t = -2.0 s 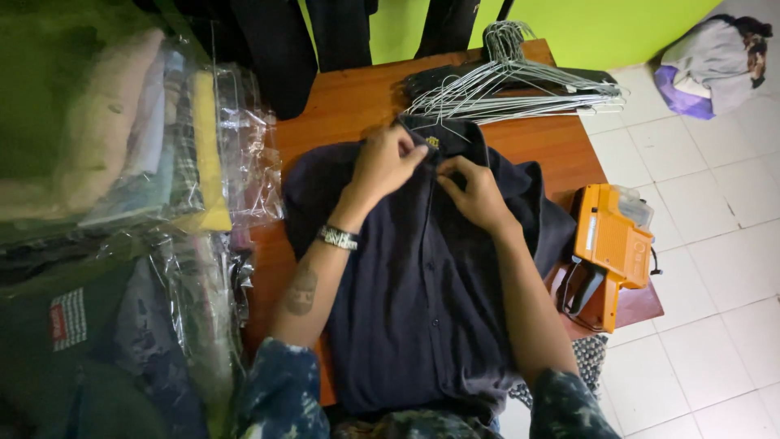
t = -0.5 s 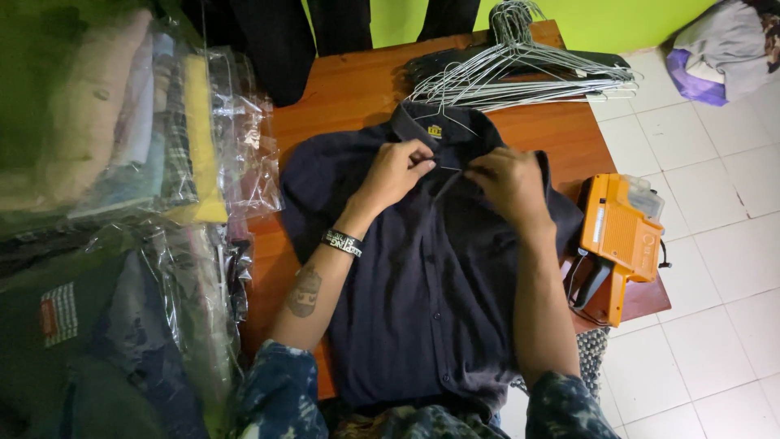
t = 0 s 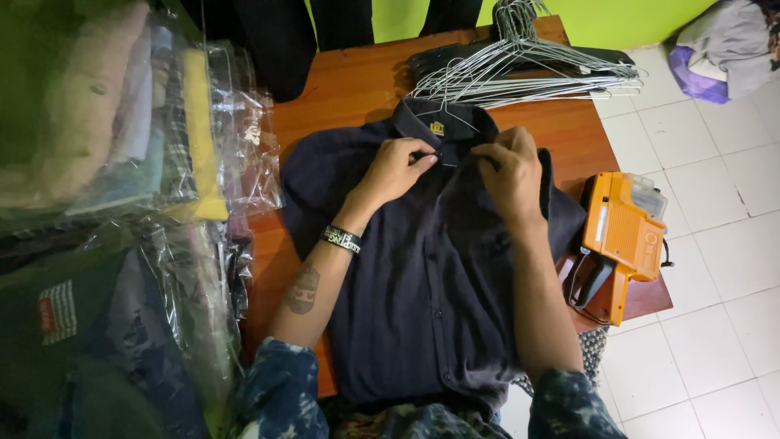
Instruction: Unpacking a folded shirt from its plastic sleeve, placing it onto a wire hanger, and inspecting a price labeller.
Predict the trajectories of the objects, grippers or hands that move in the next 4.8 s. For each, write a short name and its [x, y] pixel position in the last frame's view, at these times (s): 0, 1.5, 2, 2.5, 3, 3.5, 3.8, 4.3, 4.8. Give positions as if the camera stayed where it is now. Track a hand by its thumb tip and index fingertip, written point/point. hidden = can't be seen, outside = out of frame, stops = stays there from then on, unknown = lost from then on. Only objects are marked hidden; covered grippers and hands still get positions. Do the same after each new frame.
right hand: [481, 164]/[473, 153] [481, 152]/[488, 145] [450, 162]/[454, 151] [454, 157]/[457, 147] [451, 160]/[454, 148] stops

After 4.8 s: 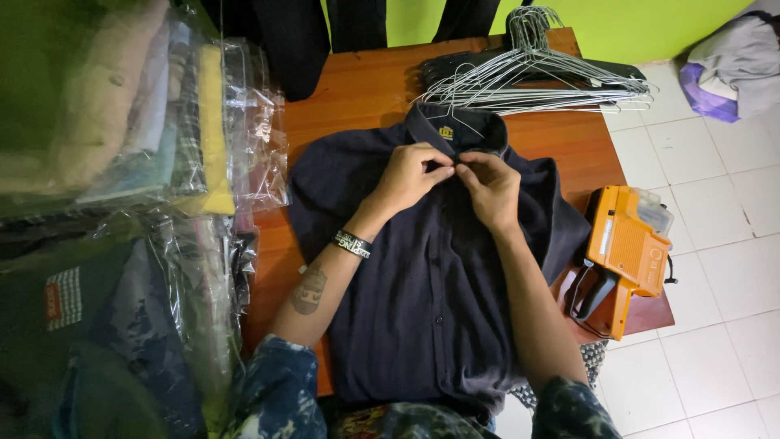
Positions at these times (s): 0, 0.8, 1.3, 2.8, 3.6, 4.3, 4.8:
left hand: [453, 171]/[450, 162] [456, 175]/[446, 163] [450, 167]/[446, 164] [438, 160]/[447, 150] [441, 135]/[448, 101] [455, 114]/[450, 113] [455, 111]/[452, 116]
right hand: [460, 167]/[462, 157] [468, 169]/[469, 159] [456, 170]/[469, 158] [500, 163]/[495, 150] [482, 127]/[479, 116] [483, 130]/[480, 119] [460, 136]/[460, 121]

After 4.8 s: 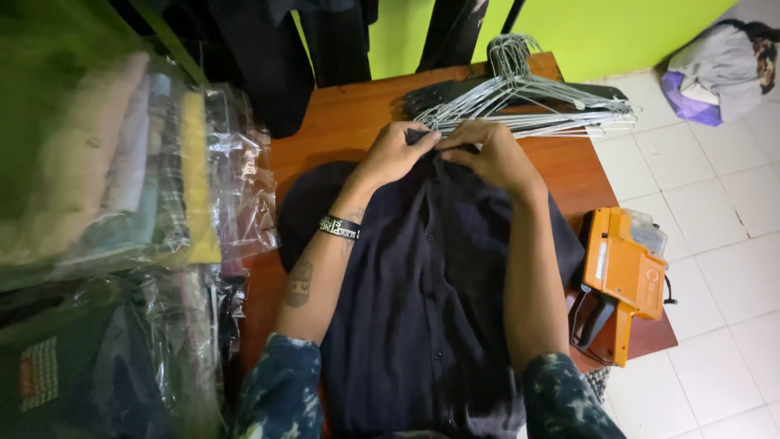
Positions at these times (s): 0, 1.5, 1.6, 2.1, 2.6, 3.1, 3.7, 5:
single wire hanger: [439, 134] [439, 135] [439, 135] [446, 133] [442, 144] [439, 155] [437, 161] [423, 154]
left hand: [438, 135]/[436, 140] [439, 155]/[440, 149] [438, 154]/[439, 151] [444, 152]/[444, 143] [441, 165]/[441, 150] [428, 156]/[423, 145] [421, 167]/[405, 150] [415, 174]/[406, 147]
right hand: [444, 158]/[442, 145] [446, 149]/[446, 137] [447, 147]/[446, 133] [454, 138]/[465, 120] [458, 157]/[457, 140] [462, 161]/[468, 149] [461, 158]/[475, 147] [514, 194]/[521, 185]

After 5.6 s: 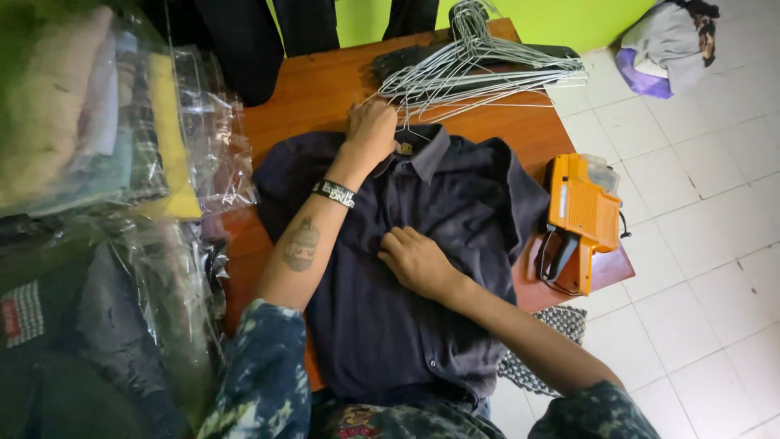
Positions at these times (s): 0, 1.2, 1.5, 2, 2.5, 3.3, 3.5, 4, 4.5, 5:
dark navy button-up shirt: [405, 262] [405, 256] [404, 255] [400, 258] [400, 266] [402, 274] [401, 274] [404, 276] stops
single wire hanger: [406, 128] [398, 117] [396, 111] [393, 110] [399, 131] [403, 144] [404, 145] [401, 144] [401, 150] [408, 148]
left hand: [398, 142]/[388, 126] [390, 134]/[374, 123] [388, 132]/[372, 121] [386, 124]/[374, 117] [390, 146]/[380, 138] [397, 159]/[397, 142] [397, 156]/[403, 138] [388, 158]/[397, 138] [379, 167]/[392, 136] [391, 158]/[395, 127]
right hand: [381, 257]/[387, 249] [451, 117]/[448, 49] [437, 106]/[437, 51] [430, 133]/[429, 120] [373, 222]/[374, 181] [379, 230]/[378, 194] [380, 230]/[379, 192] [372, 234]/[387, 184] [369, 227]/[386, 182] [513, 173]/[546, 165]

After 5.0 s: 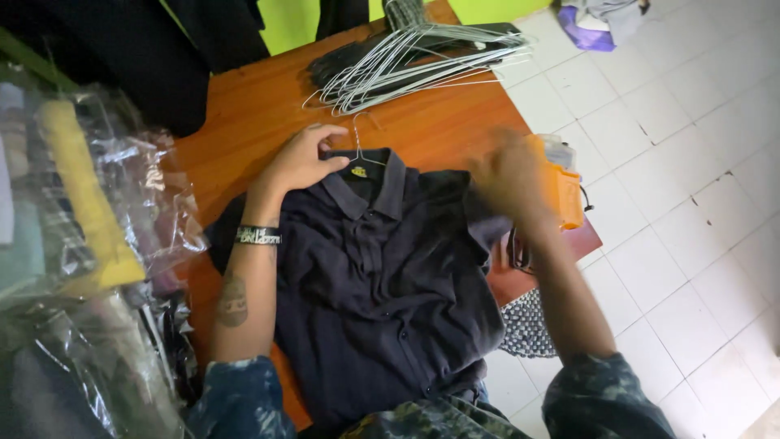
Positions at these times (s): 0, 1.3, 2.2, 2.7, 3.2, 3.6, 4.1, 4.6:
dark navy button-up shirt: [380, 283] [350, 295] stops
single wire hanger: [360, 155] [326, 174] stops
orange price labeller: [558, 195] [380, 103] [215, 100] [234, 118] [188, 111] [182, 115] stops
left hand: [346, 166]/[345, 133] [288, 92]/[339, 78] [132, 120]/[123, 58] [111, 126]/[104, 81] [61, 107]/[59, 74] [58, 114]/[55, 80] [54, 110]/[59, 82] [52, 108]/[54, 80]
right hand: [468, 166]/[499, 154] [381, 137]/[411, 88] [322, 170]/[336, 88] [332, 138]/[368, 69] [353, 126]/[355, 92] [343, 125]/[348, 97] [345, 125]/[349, 94] [341, 119]/[342, 92]

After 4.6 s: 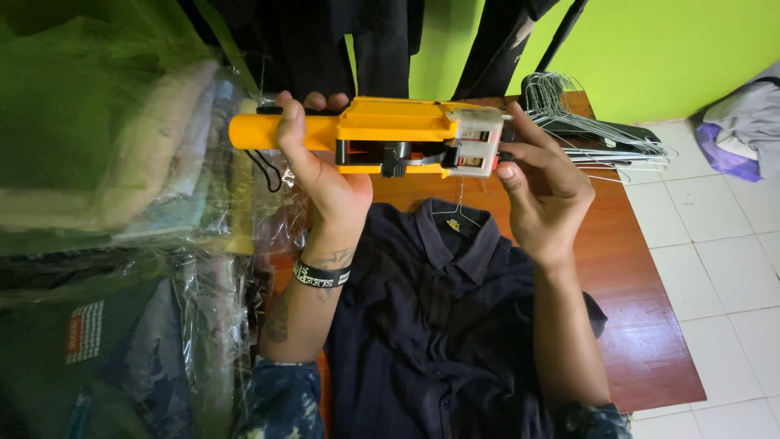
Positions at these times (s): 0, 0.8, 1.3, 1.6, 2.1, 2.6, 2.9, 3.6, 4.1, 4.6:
orange price labeller: [385, 137] [384, 137] [385, 136] [384, 136] [383, 135] [381, 141] [382, 142] [373, 149] [364, 148] [361, 145]
left hand: [291, 112]/[293, 93] [288, 110]/[289, 92] [287, 108]/[290, 92] [285, 108]/[291, 90] [285, 108]/[290, 95] [284, 114]/[290, 102] [285, 110]/[292, 99] [277, 138]/[273, 122] [265, 144]/[269, 128] [259, 135]/[257, 114]
right hand: [498, 167]/[502, 145] [499, 164]/[502, 146] [497, 166]/[502, 145] [496, 165]/[500, 145] [495, 163]/[502, 144] [496, 162]/[501, 145] [495, 168]/[500, 145] [493, 158]/[493, 138] [486, 154]/[487, 134] [484, 164]/[484, 142]

